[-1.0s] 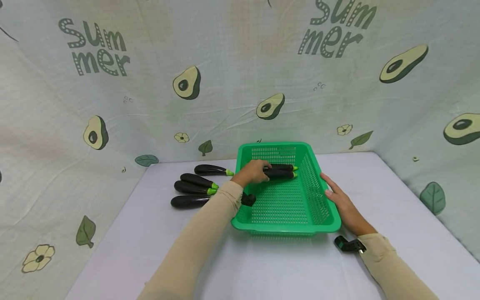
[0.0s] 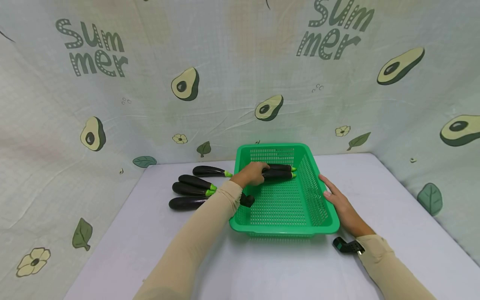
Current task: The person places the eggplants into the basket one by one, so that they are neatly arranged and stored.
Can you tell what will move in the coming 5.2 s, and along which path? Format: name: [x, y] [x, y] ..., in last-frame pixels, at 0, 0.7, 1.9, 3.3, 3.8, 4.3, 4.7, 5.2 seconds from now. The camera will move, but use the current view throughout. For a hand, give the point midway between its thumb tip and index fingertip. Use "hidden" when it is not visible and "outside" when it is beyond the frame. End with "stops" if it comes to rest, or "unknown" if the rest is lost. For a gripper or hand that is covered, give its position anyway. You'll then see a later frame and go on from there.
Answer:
left hand: [268, 173] [266, 175] [251, 163] [209, 174] [191, 174] [179, 185] [175, 192] [175, 197]

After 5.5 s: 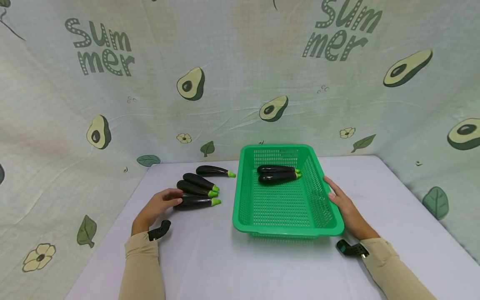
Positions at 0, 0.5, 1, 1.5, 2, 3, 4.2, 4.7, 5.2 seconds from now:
dark purple eggplant: [194, 203] [194, 203] [194, 202] [194, 202] [195, 197] [198, 183] [209, 177] [215, 176] [218, 175]
left hand: [181, 198] [184, 201] [184, 203] [184, 202] [185, 199] [189, 188] [198, 181] [205, 180] [209, 179]

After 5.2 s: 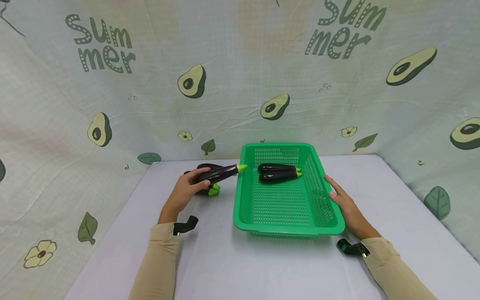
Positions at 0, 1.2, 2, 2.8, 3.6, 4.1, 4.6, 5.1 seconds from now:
dark purple eggplant: [219, 174] [242, 171] [255, 171] [271, 169] [276, 169] [282, 171] [285, 172] [286, 173]
left hand: [210, 177] [234, 171] [247, 170] [261, 167] [269, 167] [276, 169] [278, 172] [279, 175]

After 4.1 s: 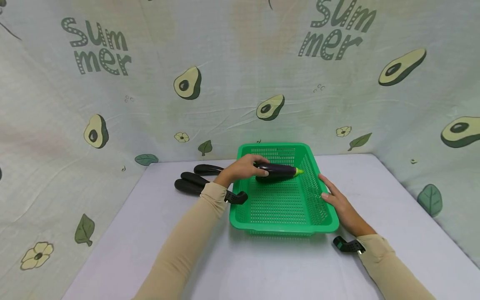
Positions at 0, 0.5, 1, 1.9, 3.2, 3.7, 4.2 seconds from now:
dark purple eggplant: [277, 171] [280, 171] [281, 173] [279, 179] [277, 183] stops
left hand: [272, 169] [274, 171] [275, 175] [273, 180] [271, 183] stops

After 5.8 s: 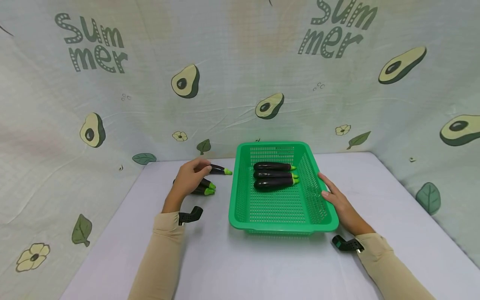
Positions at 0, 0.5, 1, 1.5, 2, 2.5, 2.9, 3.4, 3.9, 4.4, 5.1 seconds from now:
left hand: [210, 167] [196, 175] [184, 175] [179, 178] [181, 182] [182, 186] [183, 188] [183, 190] [183, 191] [183, 191] [187, 187]

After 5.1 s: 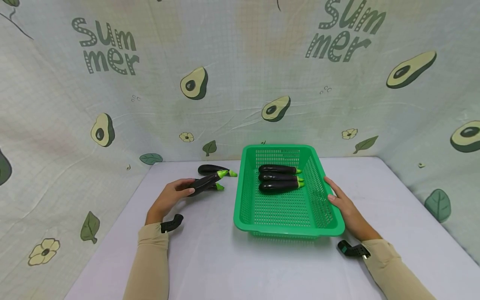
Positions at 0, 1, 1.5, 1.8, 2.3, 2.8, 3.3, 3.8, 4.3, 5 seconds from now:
dark purple eggplant: [204, 182] [209, 177] [213, 176] [218, 175] [223, 174] [230, 175] [239, 174] [251, 171] [261, 170] [274, 168]
left hand: [193, 187] [201, 183] [204, 182] [209, 180] [215, 178] [222, 180] [231, 178] [244, 174] [251, 173] [264, 172]

